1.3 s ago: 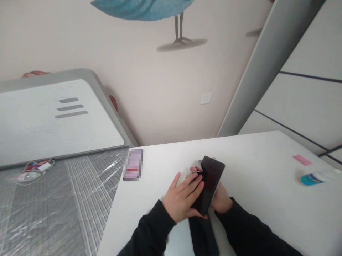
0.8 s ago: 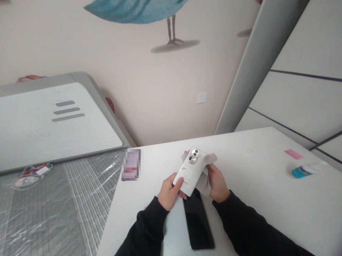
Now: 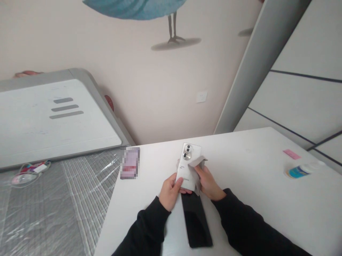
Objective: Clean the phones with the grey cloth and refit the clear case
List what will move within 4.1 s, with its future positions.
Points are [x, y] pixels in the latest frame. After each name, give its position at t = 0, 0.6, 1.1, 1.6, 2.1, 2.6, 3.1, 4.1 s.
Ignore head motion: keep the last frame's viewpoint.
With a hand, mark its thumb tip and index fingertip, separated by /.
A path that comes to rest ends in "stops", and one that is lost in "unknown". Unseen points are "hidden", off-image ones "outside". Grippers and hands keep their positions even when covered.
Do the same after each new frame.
white smartphone: [188, 167] [195, 173] [192, 170] [203, 178] [200, 172] [190, 166] [204, 176] [207, 176]
grey cloth: [197, 168] [207, 158] [198, 168] [211, 166] [205, 173] [205, 172] [204, 185] [205, 180]
left hand: [184, 176]/[188, 176] [191, 182]/[193, 184] [187, 179]/[192, 182] [197, 191]/[196, 196] [190, 187]/[198, 189] [184, 178]/[188, 192] [187, 183]/[189, 191] [197, 193]/[200, 204]
right hand: [193, 162]/[187, 163] [204, 153]/[200, 151] [190, 168]/[186, 161] [206, 158]/[193, 163] [202, 157]/[197, 162] [210, 151]/[193, 153] [209, 155]/[185, 157] [207, 159]/[198, 157]

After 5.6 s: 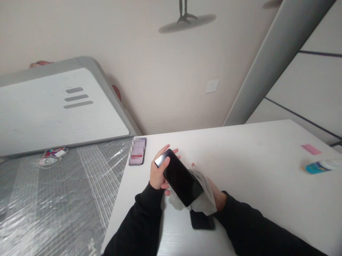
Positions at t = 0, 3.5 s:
white smartphone: [180, 178] [190, 218]
grey cloth: [200, 196] [200, 226]
left hand: [170, 156]/[168, 146] [180, 176]/[184, 174]
right hand: [189, 164]/[174, 178] [189, 198]/[180, 197]

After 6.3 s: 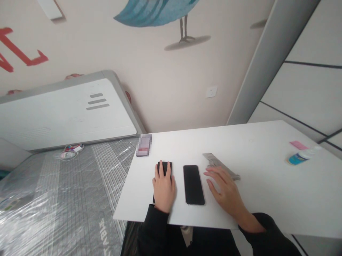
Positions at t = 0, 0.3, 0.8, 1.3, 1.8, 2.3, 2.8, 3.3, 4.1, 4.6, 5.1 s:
lilac smartphone: [193, 184] [193, 184] [193, 184] [195, 198] [196, 206] [196, 209] [199, 212] [203, 214] [190, 202] [179, 203] [168, 206]
left hand: [171, 176]/[170, 163] [171, 176]/[168, 163] [172, 175]/[167, 165] [206, 215]/[205, 203] [190, 217]/[195, 189] [193, 218]/[193, 188] [198, 223]/[197, 191] [201, 224]/[199, 193] [190, 208]/[184, 181] [184, 209]/[178, 180] [182, 224]/[176, 185]
right hand: [209, 180]/[204, 174] [203, 187]/[197, 187] [204, 186]/[198, 186] [211, 177]/[207, 172] [210, 183]/[205, 184] [212, 198]/[207, 198] [213, 203]/[209, 202] [216, 203]/[210, 201] [209, 209]/[197, 188] [200, 209]/[192, 188] [194, 211]/[186, 193]

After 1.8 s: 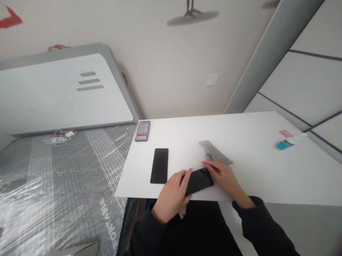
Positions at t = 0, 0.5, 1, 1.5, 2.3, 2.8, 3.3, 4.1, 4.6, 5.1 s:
lilac smartphone: [195, 181] [194, 185] [196, 187] [198, 188] [189, 177] [183, 178] [178, 181] [177, 181] [183, 185] [143, 181]
clear phone case: hidden hidden hidden hidden hidden hidden [180, 182] [180, 183] [187, 186] [186, 172]
left hand: [187, 193]/[193, 169] [190, 194]/[191, 169] [194, 198]/[194, 171] [197, 198]/[196, 173] [188, 186]/[183, 162] [182, 186]/[178, 162] [181, 198]/[176, 165] [182, 197]/[178, 166] [190, 200]/[183, 167] [135, 179]/[148, 162]
right hand: [206, 165]/[201, 166] [208, 177]/[203, 178] [209, 180]/[205, 180] [211, 180]/[205, 179] [206, 185]/[194, 169] [198, 184]/[190, 168] [193, 186]/[185, 172] [188, 178]/[184, 172] [197, 179]/[192, 172] [191, 160]/[189, 155]

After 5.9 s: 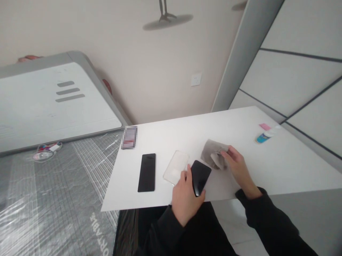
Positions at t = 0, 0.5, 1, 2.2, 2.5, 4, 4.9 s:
grey cloth: [215, 154] [211, 167] [199, 179] [204, 173] [203, 170] [197, 180] [197, 174]
left hand: [202, 190]/[190, 164] [205, 188]/[203, 167] [192, 195]/[184, 170] [195, 196]/[183, 168] [195, 195]/[182, 167] [193, 199]/[185, 170] [194, 197]/[185, 171]
right hand: [220, 151]/[218, 152] [213, 178]/[209, 174] [193, 209]/[190, 184] [197, 198]/[194, 171] [194, 203]/[192, 174] [198, 215]/[190, 179] [194, 198]/[189, 174]

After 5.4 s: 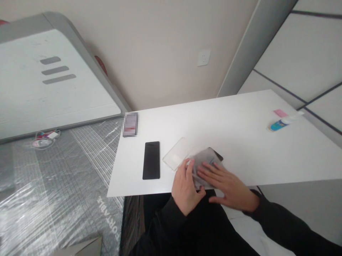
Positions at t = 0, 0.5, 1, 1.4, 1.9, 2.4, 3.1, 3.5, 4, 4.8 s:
lilac smartphone: [209, 162] [208, 161] [210, 162] [207, 173] [207, 168] [203, 165] [206, 166] [214, 156] [220, 156] [210, 157]
grey cloth: [205, 166] [203, 171] [207, 170] [216, 163] [217, 158] [211, 153] [217, 151] [205, 164] [213, 162] [235, 168]
left hand: [199, 184]/[193, 160] [197, 186]/[193, 160] [195, 184]/[193, 160] [199, 186]/[199, 164] [199, 176]/[203, 170] [200, 167]/[197, 173] [204, 169]/[198, 175] [204, 171]/[198, 177] [208, 170]/[204, 175] [203, 165]/[200, 172]
right hand: [209, 195]/[201, 169] [203, 201]/[193, 173] [205, 200]/[198, 177] [224, 176]/[214, 167] [222, 162]/[213, 154] [203, 180]/[204, 155] [209, 180]/[206, 151] [211, 192]/[208, 162] [219, 186]/[217, 157] [247, 163]/[232, 155]

